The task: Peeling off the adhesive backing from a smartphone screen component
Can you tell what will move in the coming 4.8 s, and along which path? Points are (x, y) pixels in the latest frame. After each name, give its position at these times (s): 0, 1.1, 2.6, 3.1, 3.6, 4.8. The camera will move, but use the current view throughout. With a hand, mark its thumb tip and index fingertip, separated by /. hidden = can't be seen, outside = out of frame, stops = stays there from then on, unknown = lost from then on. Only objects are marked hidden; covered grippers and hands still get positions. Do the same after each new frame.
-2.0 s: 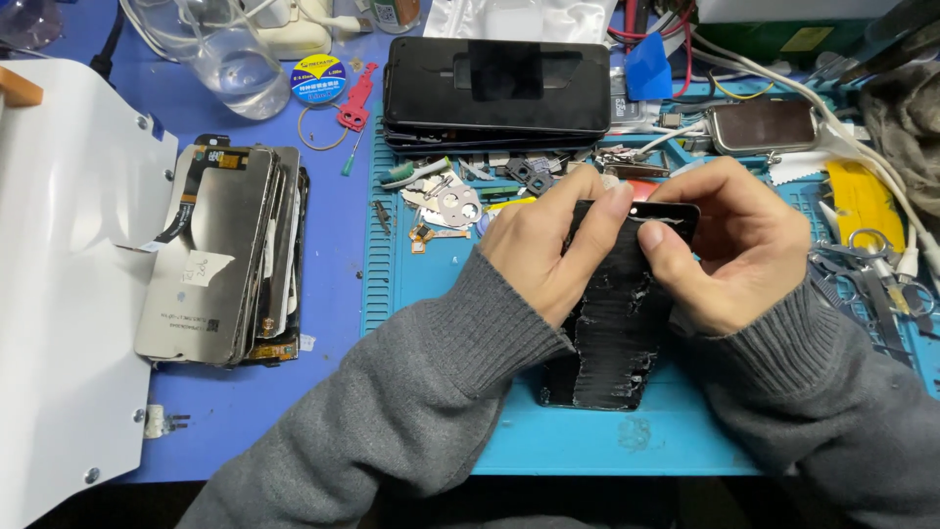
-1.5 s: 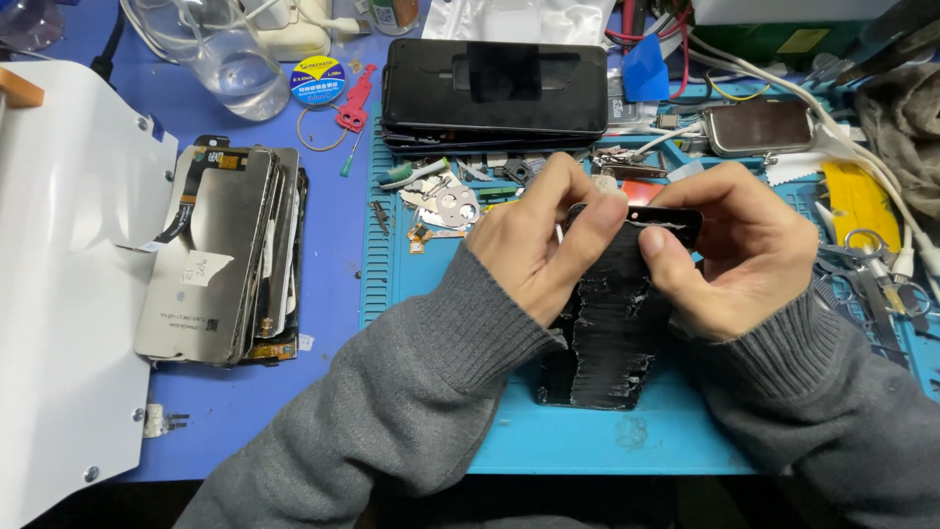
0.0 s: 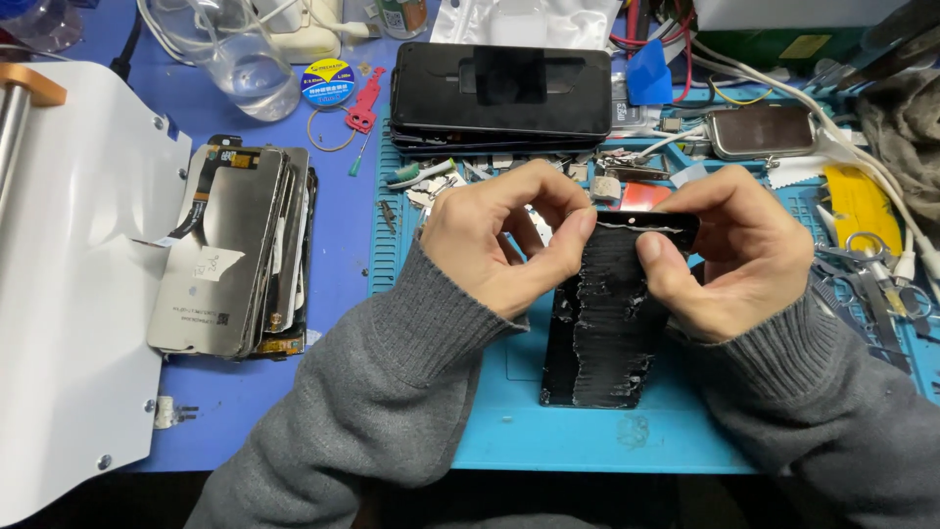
black smartphone screen panel with adhesive: (614, 310) (619, 303) (630, 293) (619, 301) (629, 301) (619, 295)
left hand: (587, 221)/(583, 228) (571, 218)/(561, 241) (592, 222)/(596, 207) (593, 224)/(579, 240) (600, 212)/(609, 221) (583, 187)/(593, 204)
right hand: (645, 237)/(660, 211) (677, 232)/(695, 181) (683, 217)/(692, 188) unknown

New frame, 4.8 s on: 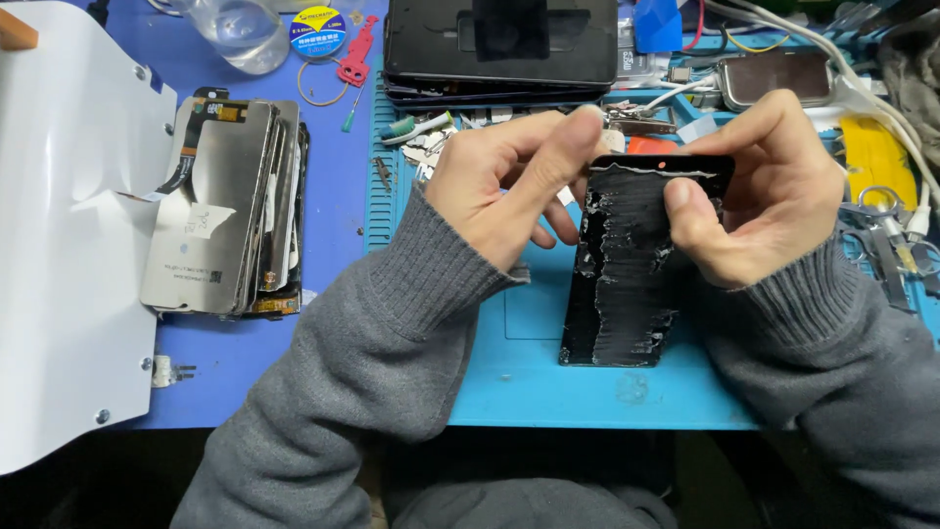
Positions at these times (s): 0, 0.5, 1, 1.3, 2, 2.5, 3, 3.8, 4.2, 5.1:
left hand: (604, 147)/(611, 168) (609, 194)/(599, 192) (618, 166)/(616, 179) (619, 180)/(619, 175) (623, 187)/(624, 175) (632, 178)/(626, 194) (644, 161)/(638, 189) (648, 175)/(651, 178) (659, 169)/(653, 183) (640, 172)/(640, 168)
right hand: (680, 178)/(702, 156) (679, 182)/(702, 159) (677, 180)/(700, 156) (675, 185)/(700, 159) (675, 182)/(697, 159) (673, 182)/(694, 156) (677, 181)/(696, 159) (672, 179)/(688, 154) (672, 180)/(688, 155) (683, 151)/(673, 146)

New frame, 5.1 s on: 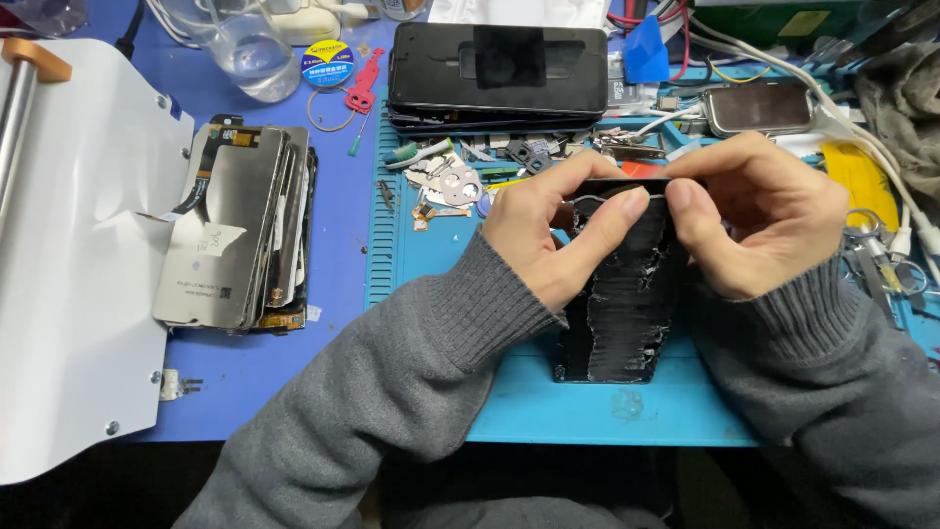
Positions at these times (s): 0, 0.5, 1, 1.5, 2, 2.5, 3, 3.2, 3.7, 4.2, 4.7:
left hand: (634, 201)/(634, 196) (632, 200)/(634, 198) (633, 205)/(629, 199) (634, 208)/(628, 201) (630, 207)/(620, 202) (610, 186)/(600, 222) (614, 211)/(619, 194) (614, 209)/(624, 187) (620, 217)/(617, 189) (629, 195)/(626, 202) (627, 210)/(623, 199)
right hand: (675, 180)/(665, 174) (661, 180)/(664, 182) (685, 182)/(662, 181) (704, 199)/(669, 192) (685, 213)/(666, 201) (667, 199)/(661, 194) (681, 189)/(651, 197) (648, 186)/(653, 205) (658, 192)/(653, 203) (648, 212)/(651, 198) (659, 198)/(666, 205)

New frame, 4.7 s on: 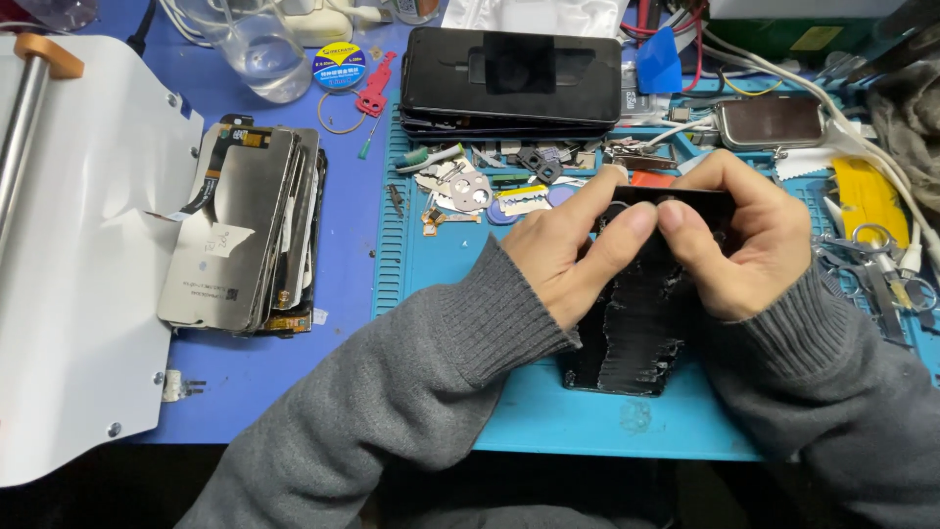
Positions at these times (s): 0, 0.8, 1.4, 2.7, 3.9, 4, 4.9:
black smartphone screen panel with adhesive: (637, 291) (638, 297) (634, 294) (649, 305) (641, 297) (642, 297) (656, 319)
left hand: (638, 217)/(632, 206) (616, 212)/(614, 231) (610, 206)/(605, 221) (625, 205)/(625, 216) (631, 201)/(635, 214) (614, 170)/(619, 219) (633, 220)/(634, 223)
right hand: (668, 206)/(675, 213) (658, 212)/(668, 218) (673, 214)/(664, 205) (647, 226)/(653, 211) (637, 214)/(652, 204) (639, 217)/(655, 206) (630, 232)/(646, 215)

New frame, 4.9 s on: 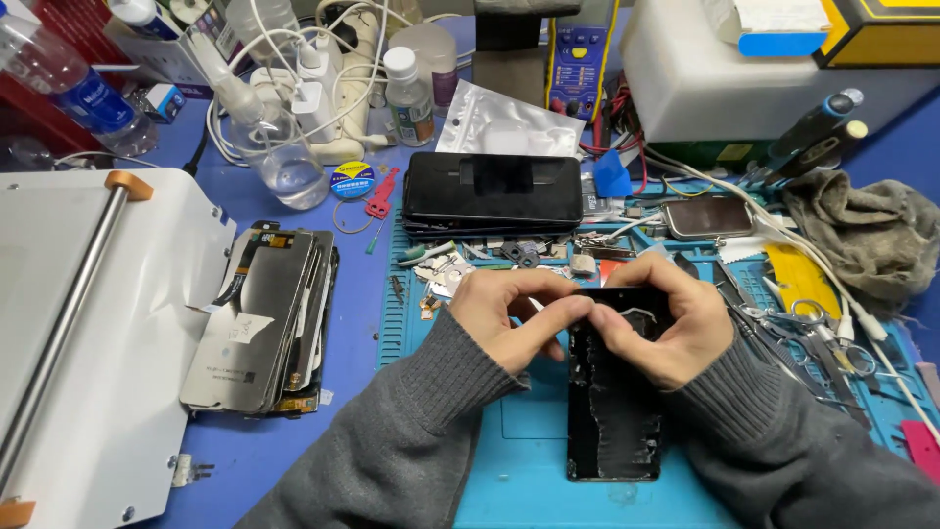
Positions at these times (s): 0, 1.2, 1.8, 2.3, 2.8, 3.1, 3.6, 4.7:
black smartphone screen panel with adhesive: (618, 385) (596, 356) (608, 371) (606, 366) (597, 361) (589, 358) stops
left hand: (586, 301)/(589, 303) (584, 318)/(578, 279) unknown
right hand: (591, 311)/(602, 296) (619, 318)/(628, 269) (639, 339)/(635, 296) (661, 309)/(642, 276) (621, 294)/(628, 266) (631, 298)/(622, 264) (617, 297)/(612, 266) (624, 306)/(608, 268)

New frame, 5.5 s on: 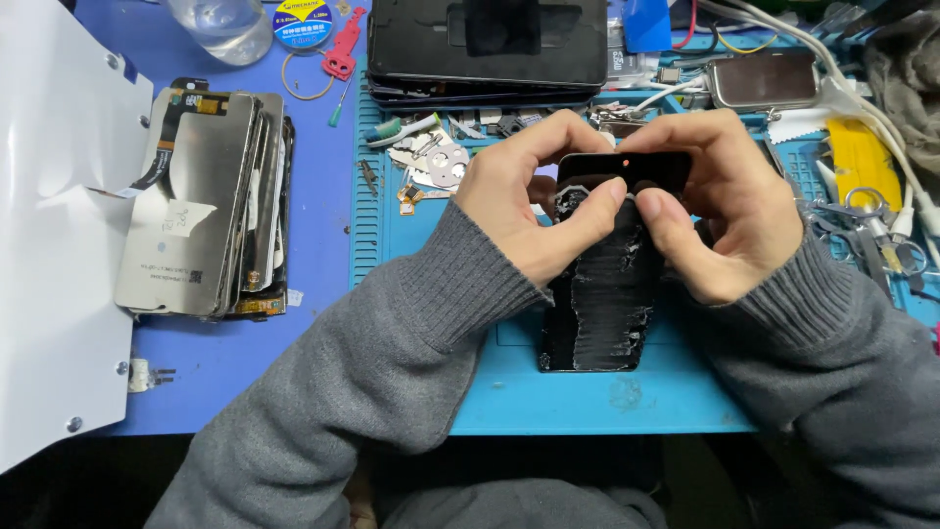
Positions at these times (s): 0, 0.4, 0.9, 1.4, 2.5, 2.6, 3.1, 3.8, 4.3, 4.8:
left hand: (617, 185)/(608, 167) (631, 188)/(620, 179) (597, 152)/(601, 185) (605, 198)/(603, 199) (600, 167)/(579, 214) (600, 187)/(578, 218) (585, 137)/(582, 207) (605, 172)/(608, 184) (590, 204)/(592, 193) (593, 185)/(578, 204)
right hand: (650, 196)/(641, 140) (672, 183)/(639, 138) (643, 194)/(636, 149) (631, 193)/(647, 153) (641, 204)/(662, 152) (653, 196)/(665, 155) (612, 203)/(647, 153) (617, 200)/(652, 150) (631, 203)/(652, 154) (623, 200)/(660, 149)

